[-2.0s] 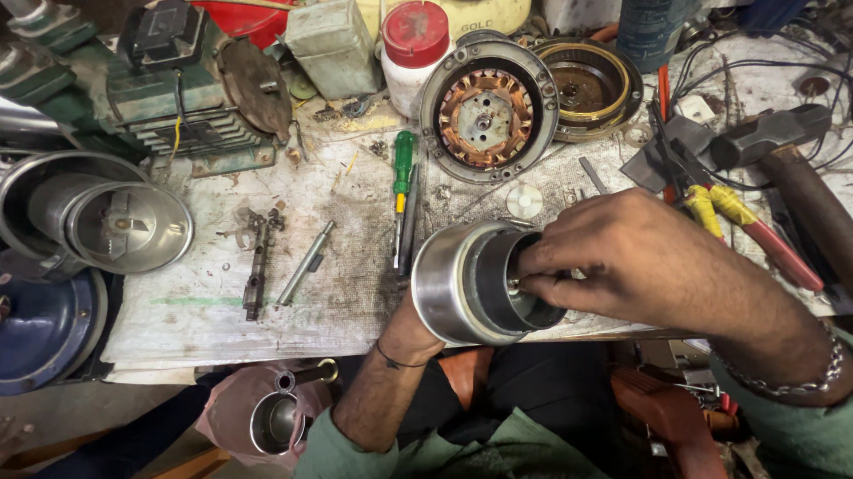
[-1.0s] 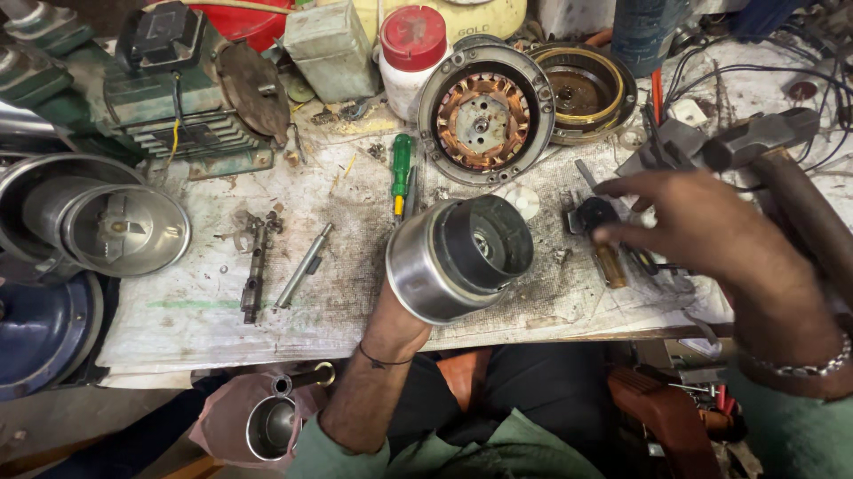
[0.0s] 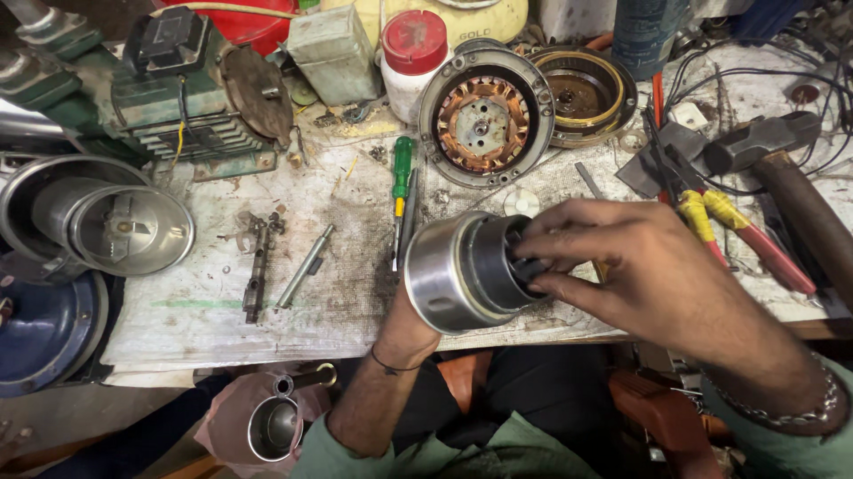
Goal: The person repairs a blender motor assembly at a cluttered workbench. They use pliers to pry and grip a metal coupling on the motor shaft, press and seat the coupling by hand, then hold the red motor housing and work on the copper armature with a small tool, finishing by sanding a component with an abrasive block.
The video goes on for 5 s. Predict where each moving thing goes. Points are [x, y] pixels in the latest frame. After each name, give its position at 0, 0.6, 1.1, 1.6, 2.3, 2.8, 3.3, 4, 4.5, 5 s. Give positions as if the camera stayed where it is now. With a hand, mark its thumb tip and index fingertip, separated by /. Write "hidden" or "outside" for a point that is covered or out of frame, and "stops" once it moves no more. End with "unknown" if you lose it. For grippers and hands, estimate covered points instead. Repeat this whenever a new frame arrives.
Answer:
small steel blender jar with black base: [469, 271] [496, 275] [497, 263] [499, 263] [490, 260] [532, 253] [519, 255] [523, 255] [512, 256] [510, 257]
left hand: [468, 288]/[458, 227] [491, 296]/[484, 268] [482, 281]/[486, 256] [479, 279]/[485, 258] [484, 279]/[477, 258] [496, 282]/[439, 187] [529, 321]/[498, 202] [518, 315]/[476, 202] [515, 320]/[469, 207] [516, 323]/[465, 207]
right hand: [539, 292]/[520, 255] [562, 265]/[547, 247] [562, 260]/[566, 217] [564, 265]/[568, 226] [598, 241]/[594, 214] [607, 222]/[578, 207] [594, 230]/[564, 228] [592, 233]/[572, 223] [578, 239]/[561, 226] [576, 237]/[559, 228]

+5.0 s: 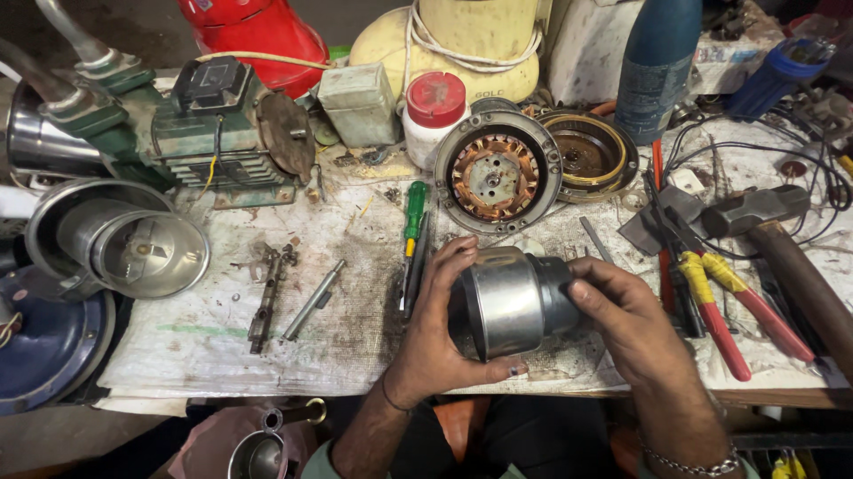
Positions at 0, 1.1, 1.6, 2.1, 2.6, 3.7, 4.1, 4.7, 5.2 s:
small steel blender jar with black base: [513, 302] [497, 297] [480, 311] [468, 291] [464, 286] [420, 291] [431, 300] [447, 321] [456, 322]
pliers with red and yellow handles: [709, 273] [709, 273] [709, 273] [691, 258] [712, 262] [629, 317] [599, 328] [599, 350] [615, 352]
left hand: [518, 370]/[473, 251] [494, 313]/[489, 268] [480, 304]/[497, 285] [464, 287]/[464, 259] [459, 274]/[464, 251] [433, 268]/[443, 243] [442, 283]/[451, 251] [445, 306]/[456, 273] [465, 319]/[470, 294]
right hand: [578, 287]/[561, 277] [549, 299]/[533, 280] [555, 325]/[546, 305] [700, 265]/[711, 254] [724, 276]/[743, 246] [647, 307]/[595, 278] [589, 322]/[547, 304] [587, 338]/[543, 334] [584, 358]/[538, 346]

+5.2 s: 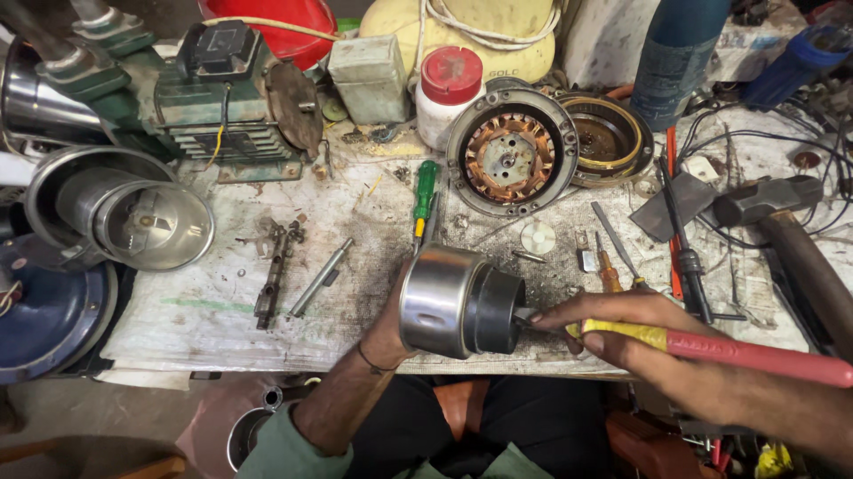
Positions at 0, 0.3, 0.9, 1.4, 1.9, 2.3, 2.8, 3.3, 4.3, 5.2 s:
small steel blender jar with black base: [460, 305] [483, 273] [493, 284] [505, 279] [494, 295] [494, 337] [474, 330] [459, 318] [486, 261] [494, 251]
pliers with red and yellow handles: [626, 335] [694, 273] [694, 252] stops
left hand: [469, 302]/[475, 277] [481, 290]/[485, 235] [455, 291]/[467, 262] [489, 303]/[493, 263] [483, 314]/[487, 253] [467, 350]/[474, 312] [448, 343]/[454, 314] [441, 347]/[447, 318] [483, 270]/[492, 232] [490, 273]/[497, 221]
right hand: [591, 341]/[544, 329] [661, 283]/[649, 227] [576, 297]/[576, 247] [535, 325]/[528, 248] [607, 312]/[563, 261] [557, 384]/[549, 311] [533, 344]/[520, 312] [525, 339]/[500, 297] [567, 280]/[553, 243] [534, 262]/[527, 222]

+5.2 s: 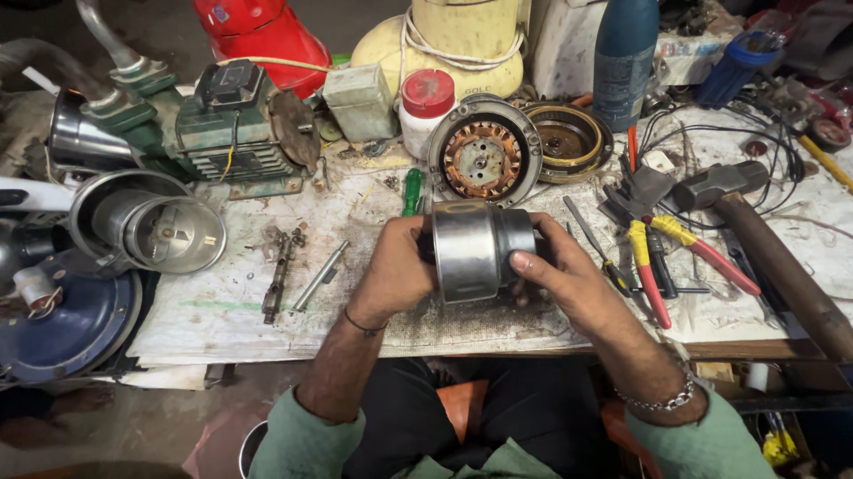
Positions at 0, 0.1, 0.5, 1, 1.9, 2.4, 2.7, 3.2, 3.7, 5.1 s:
small steel blender jar with black base: [480, 249] [480, 251] [473, 257] [455, 246] [431, 250] [416, 259] [411, 265] [422, 278] [429, 273] [453, 265]
pliers with red and yellow handles: [656, 237] [656, 237] [656, 237] [651, 236] [648, 222] [563, 298] [562, 297] [570, 303] [565, 300] [618, 262]
left hand: [476, 268]/[480, 220] [479, 267]/[482, 223] [477, 251]/[480, 215] [441, 216]/[456, 206] [432, 224]/[443, 223] [423, 249]/[440, 218] [425, 271]/[433, 228] [425, 313]/[420, 247] [425, 298]/[423, 248] [442, 269]/[449, 239]
right hand: [517, 255]/[511, 223] [517, 255]/[511, 225] [564, 240]/[557, 216] [679, 238]/[673, 216] [649, 227]/[646, 189] [589, 293]/[537, 277] [587, 279]/[520, 270] [592, 285]/[531, 275] [586, 281]/[521, 273] [591, 254]/[567, 237]

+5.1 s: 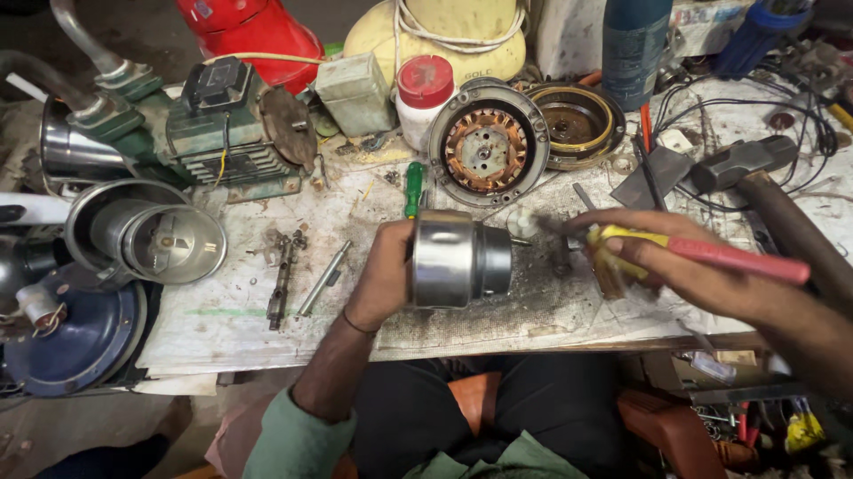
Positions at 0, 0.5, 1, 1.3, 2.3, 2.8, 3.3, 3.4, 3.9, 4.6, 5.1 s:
small steel blender jar with black base: [460, 259] [459, 266] [509, 272] [512, 267] [515, 272] [509, 266] [502, 268] [478, 257] [253, 201] [232, 199] [246, 205]
pliers with red and yellow handles: [633, 250] [668, 220] [657, 220] stops
left hand: [449, 264]/[454, 232] [441, 297]/[414, 206] [522, 325]/[490, 201] [527, 318]/[477, 209] [536, 322]/[486, 227] [534, 322]/[483, 224] [530, 317]/[474, 223] [509, 318]/[430, 213] [304, 214]/[187, 187] [283, 215]/[236, 203] [344, 230]/[284, 189]
right hand: [603, 242]/[578, 224] [699, 208]/[664, 180] [520, 364]/[510, 247] [510, 349]/[526, 263] [501, 351]/[511, 237] [491, 338]/[508, 231] [492, 342]/[523, 248] [497, 341]/[527, 230] [558, 261]/[588, 202] [573, 245]/[589, 204] [563, 137]/[565, 96]

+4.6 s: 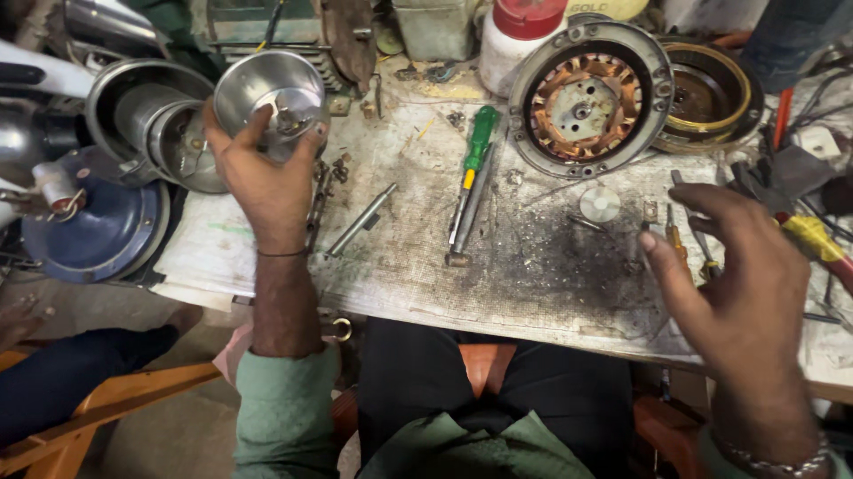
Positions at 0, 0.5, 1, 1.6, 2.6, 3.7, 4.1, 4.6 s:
small steel blender jar with black base: [271, 106] [287, 117] stops
red motor housing with copper windings: [589, 97] [589, 97] [588, 109] [554, 217] [580, 230] [590, 233] [577, 222] [597, 236]
left hand: [322, 135]/[273, 111] [387, 168]/[331, 106] [530, 232]/[504, 169] [484, 223]/[486, 199] [537, 283]/[534, 232] [540, 292]/[540, 233] [538, 289]/[530, 226] [558, 322]/[558, 250]
right hand: [647, 240]/[683, 198] [666, 109]/[685, 57] [649, 60]/[661, 56] [609, 172]/[611, 146] [547, 290]/[634, 188] [569, 299]/[652, 212] [570, 310]/[649, 209] [568, 309]/[640, 198]

